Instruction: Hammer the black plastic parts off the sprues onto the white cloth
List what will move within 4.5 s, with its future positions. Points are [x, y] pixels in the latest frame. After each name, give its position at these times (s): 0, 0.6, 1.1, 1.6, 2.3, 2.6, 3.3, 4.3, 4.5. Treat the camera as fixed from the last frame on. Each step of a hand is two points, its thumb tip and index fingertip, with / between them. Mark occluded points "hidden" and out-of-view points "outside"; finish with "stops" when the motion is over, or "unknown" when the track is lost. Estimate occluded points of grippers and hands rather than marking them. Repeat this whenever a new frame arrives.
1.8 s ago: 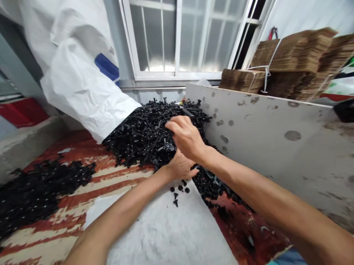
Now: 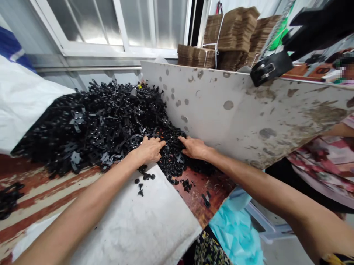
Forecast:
left hand: [157, 152]/[163, 148] [117, 119]/[117, 110] [136, 158]/[147, 158] [163, 142]/[168, 143] [174, 129]/[174, 126] [180, 135]/[180, 133] [181, 132]/[179, 135] [151, 157]/[154, 158] [133, 168]/[143, 167]
right hand: [180, 149]/[179, 142] [169, 140]/[168, 135] [161, 128]/[161, 124] [169, 130]/[170, 127] [184, 159]/[179, 154] [184, 159]/[179, 155] [196, 150]/[190, 147] [196, 152]/[191, 150] [175, 148]/[169, 148]

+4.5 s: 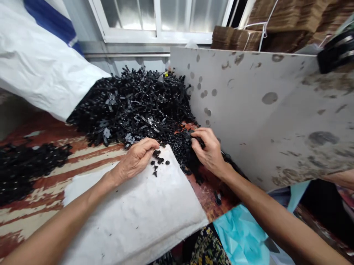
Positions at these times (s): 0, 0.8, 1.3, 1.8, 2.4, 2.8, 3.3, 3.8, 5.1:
handful of small black plastic parts: hidden hidden hidden hidden hidden [192, 136] [192, 132] [197, 129] [145, 180]
left hand: [151, 149]/[160, 151] [151, 136]/[151, 136] [180, 140]/[178, 137] [187, 131]/[189, 124] unknown
right hand: [193, 139]/[187, 137] [222, 173]/[219, 159] [201, 169]/[208, 150] [192, 144]/[197, 132] [193, 145]/[198, 134] [193, 133]/[191, 127] [187, 133]/[189, 128] [190, 119]/[192, 116] [185, 167]/[178, 152]

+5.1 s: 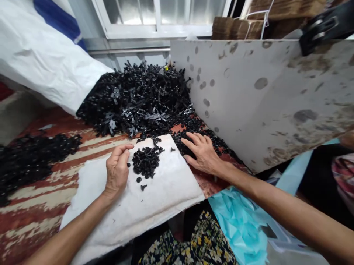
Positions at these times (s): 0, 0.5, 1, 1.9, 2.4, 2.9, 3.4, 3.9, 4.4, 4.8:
handful of small black plastic parts: hidden hidden hidden [192, 121] [181, 125] [143, 155] [148, 161] [154, 158] [149, 163] [149, 163]
left hand: [129, 149]/[133, 147] [142, 148]/[144, 144] [172, 135]/[175, 136] unknown
right hand: [184, 153]/[178, 140] [189, 125]/[189, 118] [181, 140]/[177, 137] [187, 119]/[189, 115] [182, 112]/[177, 113] [146, 136]/[139, 138] [183, 150]/[173, 146] [196, 144]/[190, 138] [206, 149]/[197, 147] [204, 163]/[200, 163]

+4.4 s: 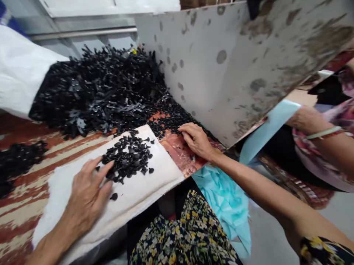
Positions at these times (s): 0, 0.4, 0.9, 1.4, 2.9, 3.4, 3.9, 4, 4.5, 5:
left hand: [108, 180]/[114, 160] [97, 186]/[96, 172] [107, 181]/[97, 170] [100, 184]/[98, 172] [98, 197]/[96, 175] unknown
right hand: [185, 134]/[177, 134] [184, 147]/[180, 148] [201, 135]/[197, 137] [185, 148]/[178, 146] [155, 132]/[149, 130] [158, 132]/[156, 132] [147, 127]/[146, 126] [150, 126]/[149, 121] [133, 145]/[126, 135] [135, 160]/[129, 148]

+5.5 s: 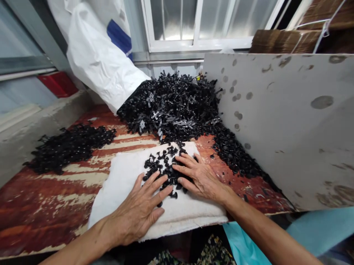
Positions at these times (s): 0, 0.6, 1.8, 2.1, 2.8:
left hand: [157, 203]/[172, 187] [149, 179]/[155, 164] [148, 183]/[156, 163] [139, 178]/[141, 158] [163, 167]/[163, 150]
right hand: [179, 177]/[172, 167] [163, 198]/[160, 175] [158, 182]/[157, 163] [173, 153]/[171, 142] [182, 175]/[177, 159]

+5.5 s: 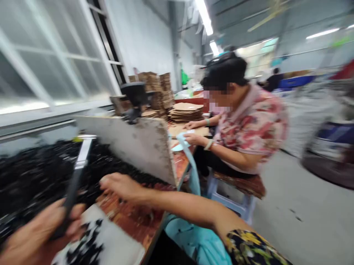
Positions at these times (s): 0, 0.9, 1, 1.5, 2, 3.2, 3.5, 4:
small hammer with yellow tip: [74, 184] [141, 231] [140, 229] [134, 252] outside outside outside outside
black plastic sprue: hidden [77, 195] [56, 196] [60, 261] outside outside outside outside
left hand: [128, 193]/[130, 183] [72, 194]/[75, 195] [56, 191]/[61, 191] outside outside outside outside outside
right hand: [97, 181]/[98, 188] [121, 225]/[127, 220] [123, 223]/[128, 218] [119, 234]/[126, 234] outside outside outside outside

